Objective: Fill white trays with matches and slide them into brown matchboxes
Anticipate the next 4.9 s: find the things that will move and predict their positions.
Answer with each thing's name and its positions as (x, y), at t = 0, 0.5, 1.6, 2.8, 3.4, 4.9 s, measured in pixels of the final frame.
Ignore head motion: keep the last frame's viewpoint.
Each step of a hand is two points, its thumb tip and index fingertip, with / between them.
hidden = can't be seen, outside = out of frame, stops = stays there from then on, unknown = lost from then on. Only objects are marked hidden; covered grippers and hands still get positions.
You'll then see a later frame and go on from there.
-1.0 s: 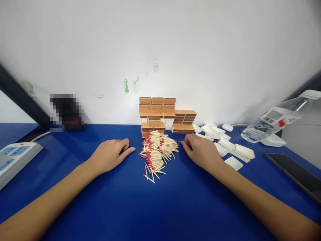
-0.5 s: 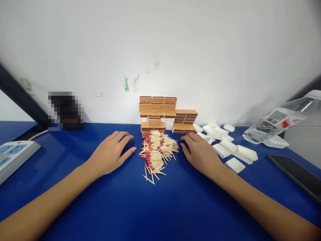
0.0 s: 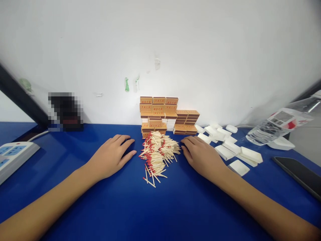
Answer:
white matchbox tray: (204, 139) (204, 139) (204, 139) (204, 139) (203, 137) (163, 197)
left hand: (136, 152)/(135, 141) (136, 151)/(135, 141) (136, 152)/(135, 141) (136, 151)/(135, 141) (136, 151)/(135, 141) (160, 218)/(156, 188)
right hand: (184, 145)/(181, 146) (184, 146)/(182, 146) (184, 146)/(182, 144) (184, 146)/(181, 145) (202, 132)/(204, 133) (164, 207)/(162, 192)

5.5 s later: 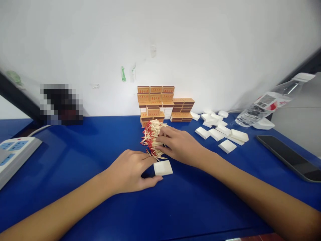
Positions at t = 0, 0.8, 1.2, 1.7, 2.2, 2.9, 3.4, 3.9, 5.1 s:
white matchbox tray: (163, 168) (162, 161) (162, 164) stops
bunch of red-tipped matches: hidden (164, 139) (163, 155) (161, 161) (161, 163) stops
left hand: (159, 176)/(156, 166) (158, 169)/(157, 158) (158, 170)/(156, 162) (159, 170)/(155, 162) (160, 170)/(153, 164) (160, 173)/(156, 163) stops
right hand: (157, 146)/(159, 145) (166, 143)/(167, 143) (166, 159)/(166, 158) (168, 164)/(165, 163) (168, 165)/(167, 166) (169, 165)/(167, 164) (172, 162)/(175, 166) (175, 167)/(173, 171) (171, 166)/(171, 171)

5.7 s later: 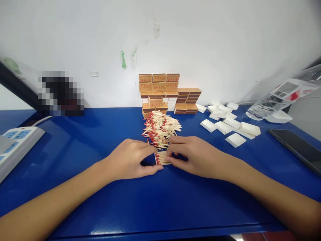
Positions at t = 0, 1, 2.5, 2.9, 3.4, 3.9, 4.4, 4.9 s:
white matchbox tray: (163, 158) (163, 160) (166, 161) (166, 162) (166, 162) (168, 168) (170, 175) (169, 171)
bunch of red-tipped matches: (162, 158) (162, 160) (165, 162) (165, 162) (166, 162) (167, 168) (169, 176) (168, 171)
small bunch of red-tipped matches: hidden hidden hidden hidden hidden (161, 150) (162, 150) (169, 150)
left hand: (162, 166)/(157, 157) (162, 167)/(157, 156) (163, 170)/(158, 159) (163, 172)/(155, 162) (163, 171)/(156, 161) (165, 177)/(158, 164) (167, 185)/(156, 172) (165, 179)/(158, 166)
right hand: (169, 158)/(169, 161) (168, 159)/(166, 162) (171, 158)/(168, 161) (176, 149)/(181, 149) (180, 147)/(181, 149) (172, 143)/(173, 146) (163, 151)/(167, 150) (172, 150)/(176, 151)

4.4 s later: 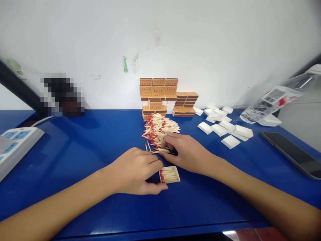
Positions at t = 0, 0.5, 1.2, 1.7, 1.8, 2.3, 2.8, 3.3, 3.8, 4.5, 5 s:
white matchbox tray: (170, 175) (168, 171) (166, 163) stops
bunch of red-tipped matches: (169, 175) (168, 171) (166, 164) (165, 163) (165, 163) (165, 164) (165, 164) stops
small bunch of red-tipped matches: (161, 151) (169, 151) (165, 159) (167, 161) (167, 161) (172, 159) (170, 156) (164, 159) hidden hidden hidden
left hand: (167, 184)/(156, 172) (165, 179)/(158, 166) (163, 170)/(154, 162) (162, 170)/(157, 159) (162, 170)/(157, 159) (163, 171)/(157, 160) (163, 171)/(157, 160) (163, 171)/(157, 160) (164, 171)/(155, 161) stops
right hand: (163, 151)/(166, 151) (172, 151)/(175, 152) (169, 159)/(175, 161) (175, 166)/(179, 161) (175, 163)/(181, 164) (180, 157)/(185, 160) (177, 155)/(183, 158) (171, 162)/(176, 166) (170, 159)/(170, 163) (169, 158)/(169, 162) (167, 163)/(168, 165)

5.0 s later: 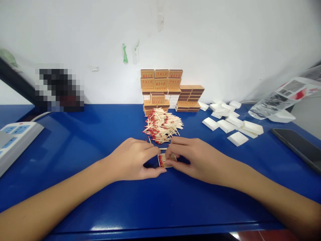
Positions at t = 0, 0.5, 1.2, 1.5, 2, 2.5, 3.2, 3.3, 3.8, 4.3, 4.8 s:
white matchbox tray: (166, 160) (163, 160) (167, 161) (167, 160) (166, 160) (166, 160) (167, 160) (166, 160) (169, 169) (167, 161) (168, 161)
bunch of red-tipped matches: (164, 161) (162, 160) (167, 162) (167, 161) (166, 160) (165, 161) (167, 161) (166, 161) (168, 169) (166, 162) (168, 162)
red-tipped match: hidden hidden (175, 148) (175, 145) (165, 157) hidden hidden hidden hidden hidden hidden
red-tipped match: (163, 149) (163, 149) (163, 149) (163, 149) (163, 149) (163, 149) (163, 149) (163, 149) (166, 148) (165, 158) hidden
left hand: (166, 168)/(155, 159) (165, 169)/(156, 160) (165, 169)/(158, 159) (165, 169)/(158, 158) (165, 168)/(157, 158) (165, 168)/(154, 160) (165, 169)/(157, 158) (165, 169)/(156, 159) (167, 178)/(157, 167) (165, 170)/(155, 160) (165, 171)/(157, 161)
right hand: (168, 160)/(170, 162) (167, 166)/(167, 170) (181, 147)/(185, 149) (180, 145)/(186, 148) (173, 158)/(175, 161) (170, 162)/(174, 163) (175, 151)/(179, 155) (174, 157)/(176, 161) (169, 146)/(172, 149) (171, 154)/(171, 158) (174, 152)/(177, 154)

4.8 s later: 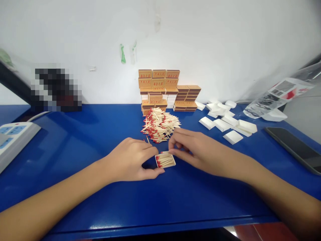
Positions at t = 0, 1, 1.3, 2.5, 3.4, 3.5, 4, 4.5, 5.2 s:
white matchbox tray: (166, 160) (166, 162) (165, 163) (176, 194) (175, 187) (174, 186) (164, 162) stops
bunch of red-tipped matches: (165, 161) (165, 163) (165, 164) (175, 194) (174, 188) (173, 187) (164, 162) stops
few red-tipped matches: hidden hidden hidden (147, 153) (145, 145) (146, 146) (167, 149) (162, 158) (163, 158)
left hand: (162, 170)/(155, 160) (163, 170)/(154, 161) (162, 170)/(153, 161) (172, 208)/(156, 194) (170, 201)/(157, 186) (169, 199)/(156, 185) (160, 170)/(154, 160) stops
right hand: (171, 151)/(174, 153) (168, 159)/(170, 161) (169, 160)/(169, 163) (154, 154)/(157, 155) (147, 146)/(152, 147) (149, 146)/(154, 148) (172, 150)/(179, 153) (170, 164)/(175, 167) (172, 161)/(177, 165)

